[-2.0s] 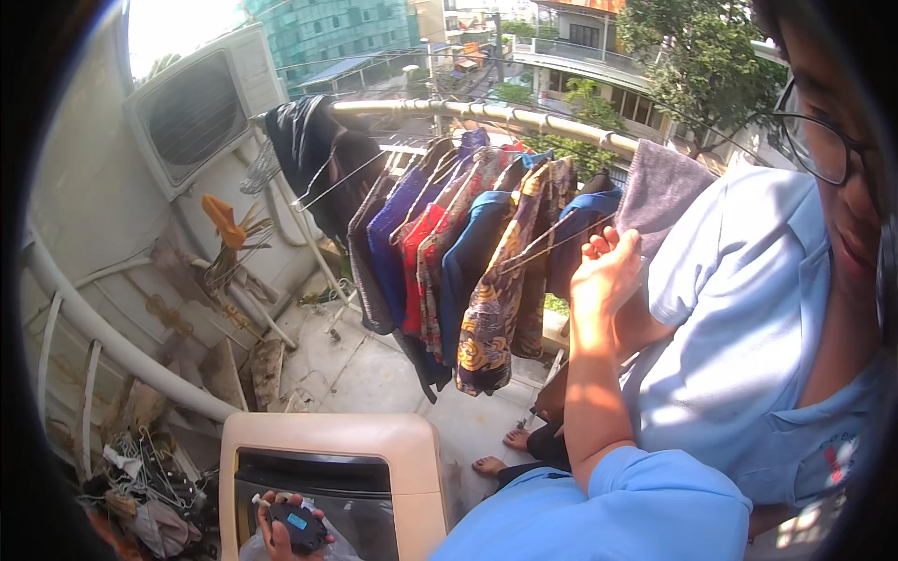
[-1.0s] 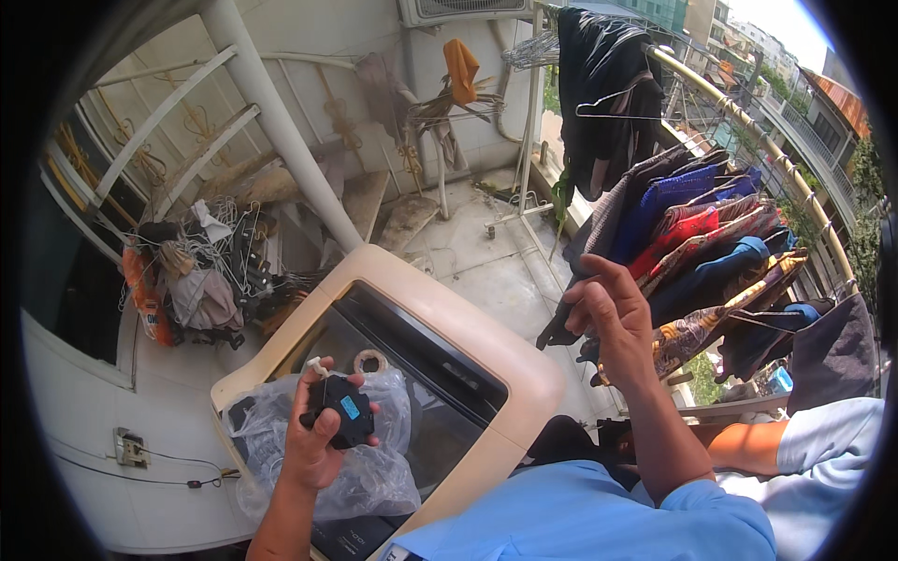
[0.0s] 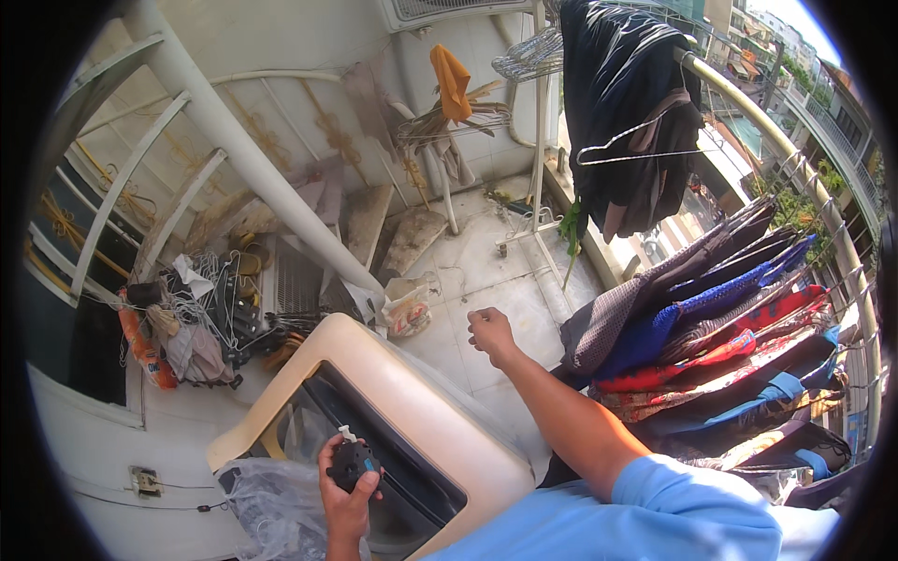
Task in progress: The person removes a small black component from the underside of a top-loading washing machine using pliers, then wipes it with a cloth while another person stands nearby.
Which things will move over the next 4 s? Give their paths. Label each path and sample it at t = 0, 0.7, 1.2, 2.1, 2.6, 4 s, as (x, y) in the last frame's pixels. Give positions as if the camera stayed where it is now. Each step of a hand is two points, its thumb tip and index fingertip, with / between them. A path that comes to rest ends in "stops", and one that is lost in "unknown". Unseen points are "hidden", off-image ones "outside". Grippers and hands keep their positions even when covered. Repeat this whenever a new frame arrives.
black drain motor with blue label: (352, 466) (392, 384) (400, 374) (399, 366) (364, 405) (256, 302)
left hand: (374, 471)/(340, 436) (424, 384)/(371, 361) (430, 376)/(376, 350) (430, 362)/(375, 346) (371, 389)/(342, 413) (241, 301)/(243, 310)
right hand: (471, 311)/(474, 314) (448, 171)/(458, 176) (468, 331)/(479, 334) (496, 285)/(503, 286) (487, 262)/(493, 266) (229, 267)/(223, 272)

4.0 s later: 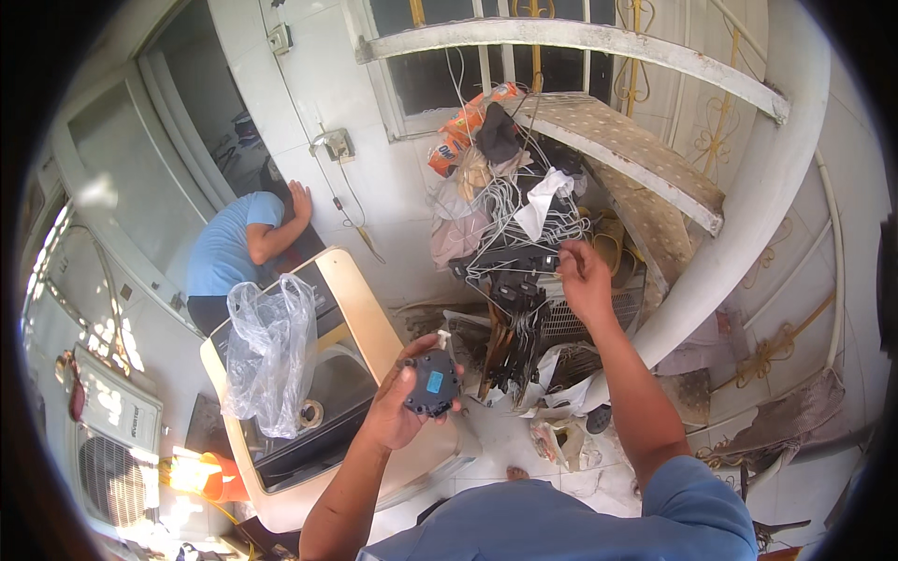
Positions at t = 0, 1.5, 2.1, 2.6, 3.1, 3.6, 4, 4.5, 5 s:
black drain motor with blue label: (431, 383) (387, 401) (379, 404) (355, 408) (389, 403) (396, 472) (385, 509) (384, 488) (262, 519)
small white rag: (543, 202) (507, 373) (582, 424) (521, 502) (619, 273) (544, 169) (588, 217) (575, 199) (553, 208)
left hand: (411, 377)/(444, 345) (345, 378)/(386, 363) (360, 397)/(367, 370) (361, 408)/(332, 378) (412, 408)/(375, 377) (421, 476)/(381, 448) (405, 506)/(361, 489) (409, 487)/(362, 466) (233, 536)/(222, 492)
right hand: (568, 263)/(564, 251) (534, 338)/(534, 333) (589, 385)/(576, 401) (511, 481)/(515, 484) (636, 257)/(628, 255) (561, 128)/(563, 130) (615, 193)/(616, 195) (584, 159)/(592, 168) (279, 367)/(270, 337)

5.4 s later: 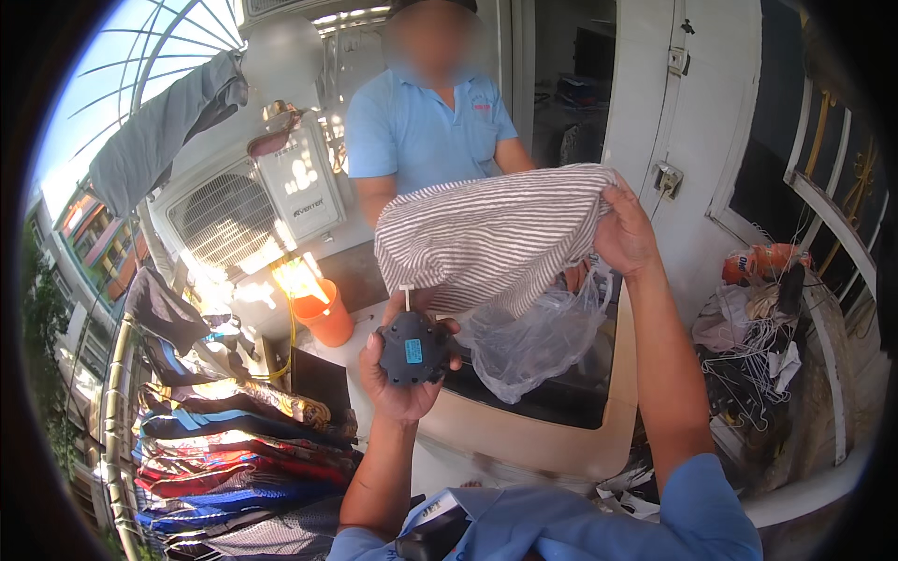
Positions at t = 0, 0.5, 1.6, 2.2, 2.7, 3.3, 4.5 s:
black drain motor with blue label: (414, 349) (614, 298) (610, 403) (610, 405) (603, 403) (603, 399) (620, 416)
striped cloth: (491, 236) (753, 334) (676, 429) (640, 470) (644, 466) (666, 446) (658, 455)
left hand: (362, 338)/(402, 289) (581, 254)/(638, 250) (629, 355)/(657, 388) (637, 363)/(644, 400) (625, 354)/(636, 392) (609, 359)/(628, 379) (624, 371)/(644, 387)
right hand: (603, 191)/(586, 172) (837, 340)/(839, 316) (673, 412)/(682, 377) (651, 431)/(658, 414) (652, 424)/(659, 397) (698, 393)/(704, 374) (677, 414)/(693, 392)

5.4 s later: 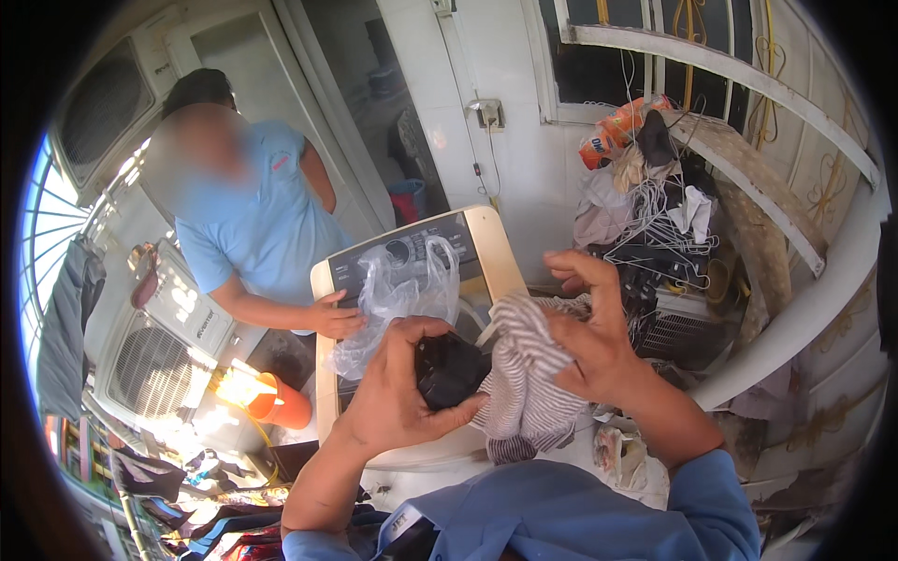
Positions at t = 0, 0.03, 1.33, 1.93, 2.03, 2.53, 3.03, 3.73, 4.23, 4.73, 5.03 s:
black drain motor with blue label: (450, 370) (445, 369) (444, 353) (432, 349) (428, 348) (438, 348) (416, 334) (411, 335) (413, 339) (416, 340) (422, 338)
striped cloth: (530, 379) (519, 382) (496, 386) (490, 378) (486, 381) (489, 402) (515, 374) (500, 378) (493, 375) (502, 377) (502, 387)
left hand: (470, 396)/(442, 334) (472, 396)/(440, 331) (430, 357)/(430, 315) (371, 321)/(441, 300) (371, 320)/(444, 305) (398, 326)/(445, 311) (364, 309)/(421, 294) (364, 317)/(405, 299) (395, 333)/(406, 291) (379, 333)/(414, 281) (393, 322)/(426, 296)
right hand: (555, 315)/(551, 289) (542, 331)/(531, 306) (475, 350)/(475, 325) (473, 355)/(453, 313) (481, 375)/(443, 338) (490, 375)/(461, 334) (509, 325)/(500, 308) (459, 372)/(444, 333) (450, 356)/(445, 320) (492, 323)/(474, 308) (486, 370)/(453, 337)

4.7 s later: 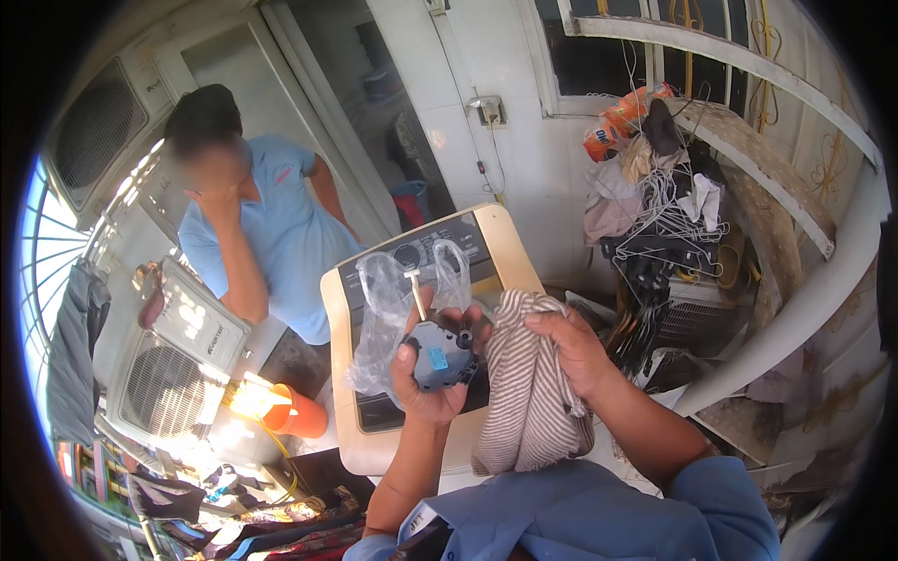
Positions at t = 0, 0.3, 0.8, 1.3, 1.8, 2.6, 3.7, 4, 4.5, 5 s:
black drain motor with blue label: (441, 355) (445, 352) (452, 364) (467, 383) (465, 392) (465, 407) (449, 398) (460, 393) (436, 392) (464, 400)
striped cloth: (530, 386) (530, 396) (526, 384) (533, 399) (530, 406) (550, 420) (558, 388) (540, 394) (553, 355) (537, 377)
left hand: (403, 351)/(434, 294) (415, 338)/(446, 308) (406, 345)/(443, 316) (423, 337)/(461, 335) (468, 336)/(478, 359) (480, 354)/(478, 381) (457, 355)/(460, 370) (479, 407)/(459, 363) (437, 428)/(414, 380) (431, 369)/(452, 361)
right hand: (517, 332)/(497, 318) (512, 379)/(479, 349) (499, 346)/(490, 306) (475, 361)/(458, 331) (509, 389)/(495, 362) (528, 400)/(525, 385) (564, 331)/(553, 329) (547, 365)/(530, 348) (600, 287)/(571, 282) (496, 381)/(485, 362)

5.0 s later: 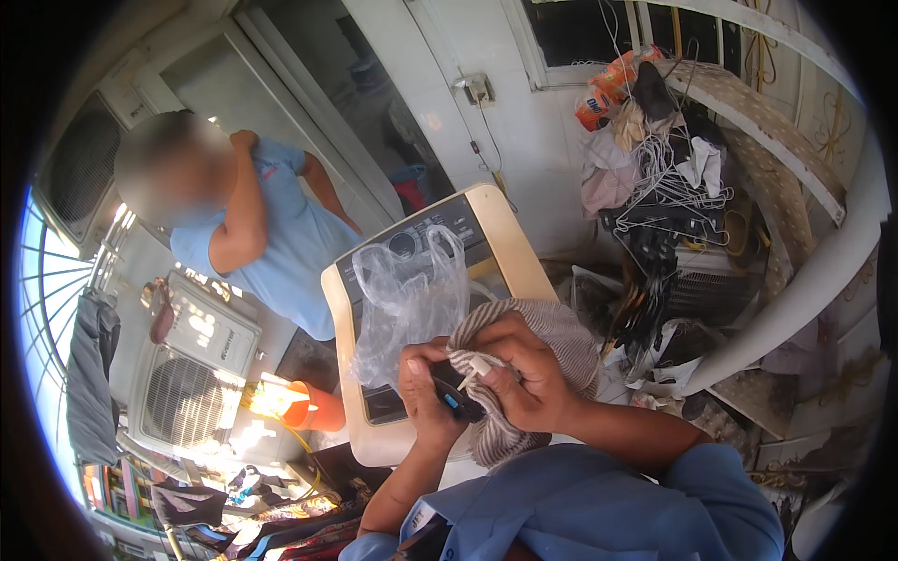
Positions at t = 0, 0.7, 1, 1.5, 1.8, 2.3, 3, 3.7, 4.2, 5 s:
black drain motor with blue label: (455, 391) (473, 376) (454, 372) (445, 379) (447, 386) (448, 386) (428, 362) (423, 355) (404, 353) (398, 361)
left hand: (418, 362)/(442, 352) (413, 345)/(475, 339) (405, 368)/(460, 337) (415, 374)/(446, 340) (417, 382)/(449, 347) (420, 380)/(454, 352) (399, 358)/(438, 336) (387, 366)/(415, 338) (366, 361)/(377, 328) (360, 374)/(372, 334)
right hand: (479, 373)/(467, 354) (517, 316)/(504, 311) (504, 336)/(495, 322) (477, 392)/(467, 365) (472, 388)/(464, 364) (476, 382)/(471, 360) (462, 403)/(446, 386) (453, 403)/(436, 380) (458, 370)/(448, 349) (449, 379)/(440, 362)

